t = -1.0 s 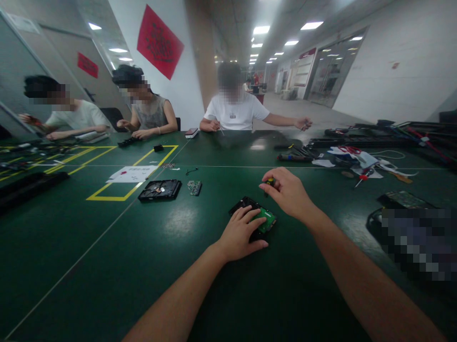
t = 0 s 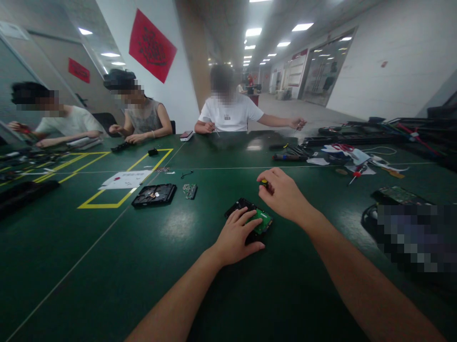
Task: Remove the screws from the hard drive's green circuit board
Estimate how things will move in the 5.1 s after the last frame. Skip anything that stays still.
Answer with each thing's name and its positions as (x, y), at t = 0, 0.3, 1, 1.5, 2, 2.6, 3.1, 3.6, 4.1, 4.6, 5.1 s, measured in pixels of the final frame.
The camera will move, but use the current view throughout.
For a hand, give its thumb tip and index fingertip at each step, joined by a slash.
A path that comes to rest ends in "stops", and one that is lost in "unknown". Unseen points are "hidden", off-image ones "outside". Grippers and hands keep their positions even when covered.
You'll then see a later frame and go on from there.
right hand: (263, 185)/(258, 182) (261, 185)/(257, 180) (257, 184)/(256, 179) (264, 185)/(257, 177) (264, 185)/(261, 180) (265, 183)/(268, 182) (260, 185)/(265, 181) stops

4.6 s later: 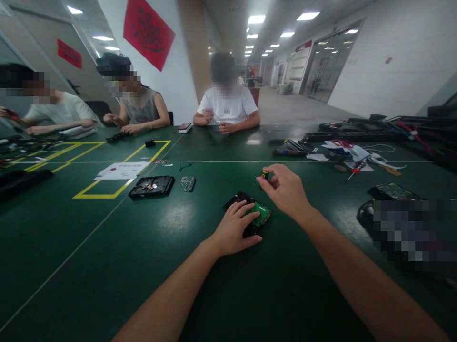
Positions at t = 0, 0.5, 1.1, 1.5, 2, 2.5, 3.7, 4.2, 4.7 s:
right hand: (262, 179)/(264, 173) (263, 178)/(263, 173) (260, 178)/(263, 172) (263, 180)/(260, 172) (264, 179)/(261, 170) (263, 180)/(258, 172) (260, 182)/(259, 171) (258, 182)/(255, 172) (263, 178)/(255, 169)

